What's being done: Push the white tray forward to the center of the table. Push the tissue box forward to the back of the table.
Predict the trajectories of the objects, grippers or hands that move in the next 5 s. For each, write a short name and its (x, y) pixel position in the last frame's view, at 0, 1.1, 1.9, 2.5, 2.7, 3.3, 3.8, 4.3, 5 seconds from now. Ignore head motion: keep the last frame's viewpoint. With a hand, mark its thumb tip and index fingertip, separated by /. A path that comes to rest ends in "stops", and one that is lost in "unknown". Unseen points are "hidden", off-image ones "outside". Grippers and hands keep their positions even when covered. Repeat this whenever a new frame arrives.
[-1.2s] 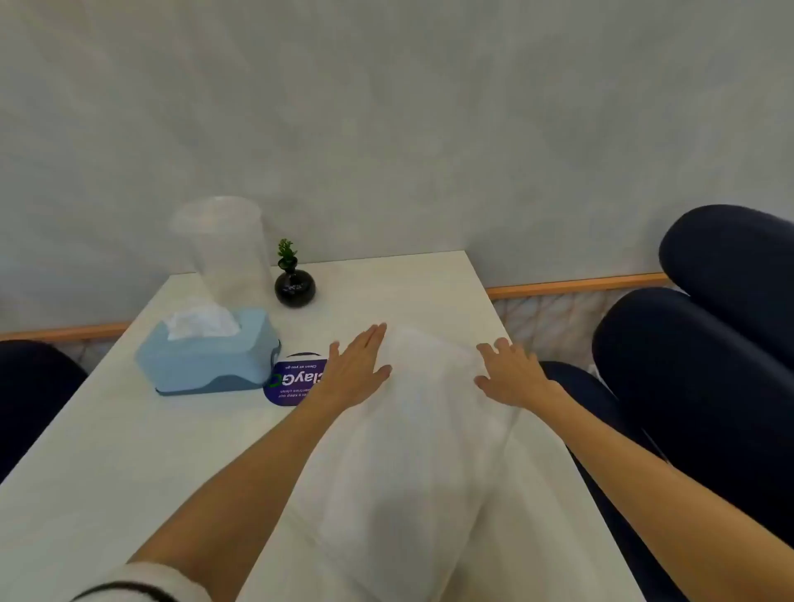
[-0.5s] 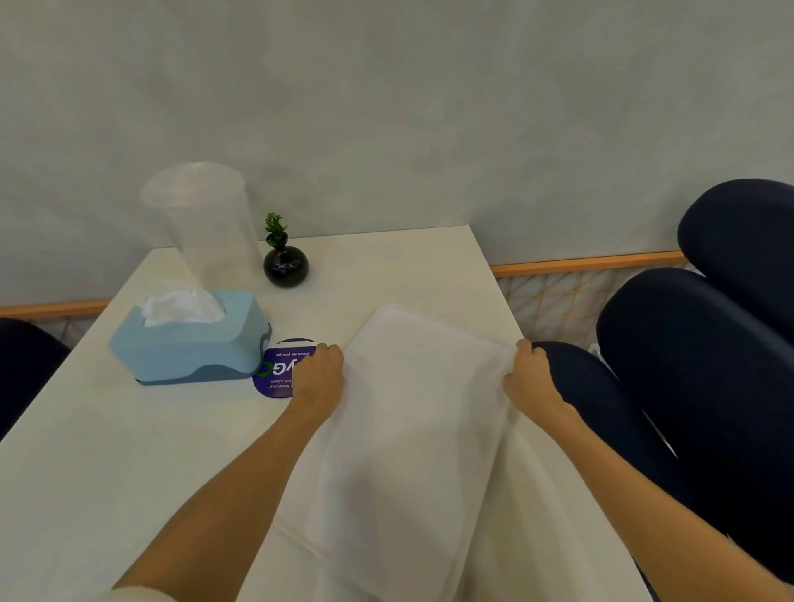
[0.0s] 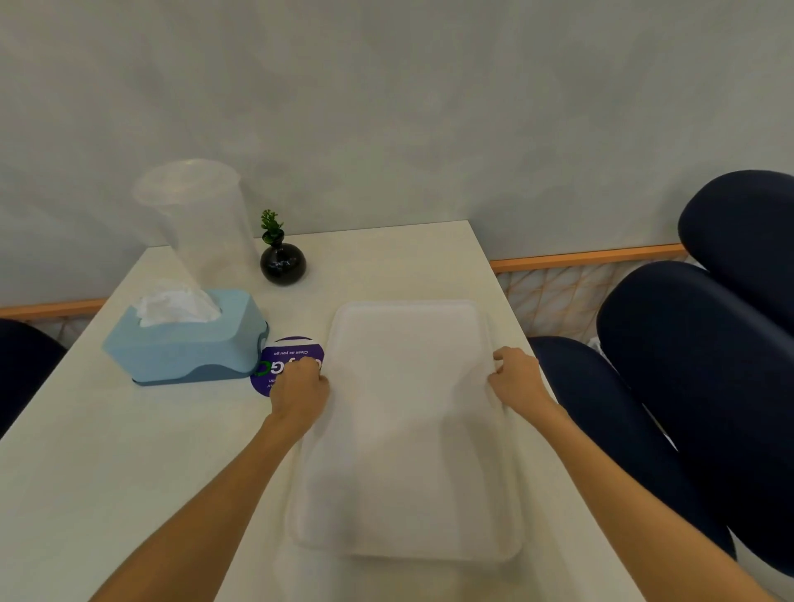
white plastic tray: (407, 416) (435, 407) stops
light blue tissue box: (186, 333) (186, 333) (191, 330) (274, 274) (334, 253) (392, 235) (400, 228) (413, 223) (416, 221)
left hand: (314, 373)/(310, 376) (230, 297)/(222, 289) (131, 329)/(128, 346) (218, 293)/(219, 297) (283, 269)/(285, 274) (358, 233)/(352, 248) (369, 218)/(359, 236) (382, 213)/(371, 233) (383, 219)/(370, 234)
right hand: (497, 373)/(494, 361) (350, 323)/(351, 306) (226, 318)/(246, 327) (316, 272)/(333, 259) (371, 251)/(383, 239) (421, 222)/(429, 227) (426, 213)/(434, 224) (439, 208)/(445, 222) (450, 209)/(459, 224)

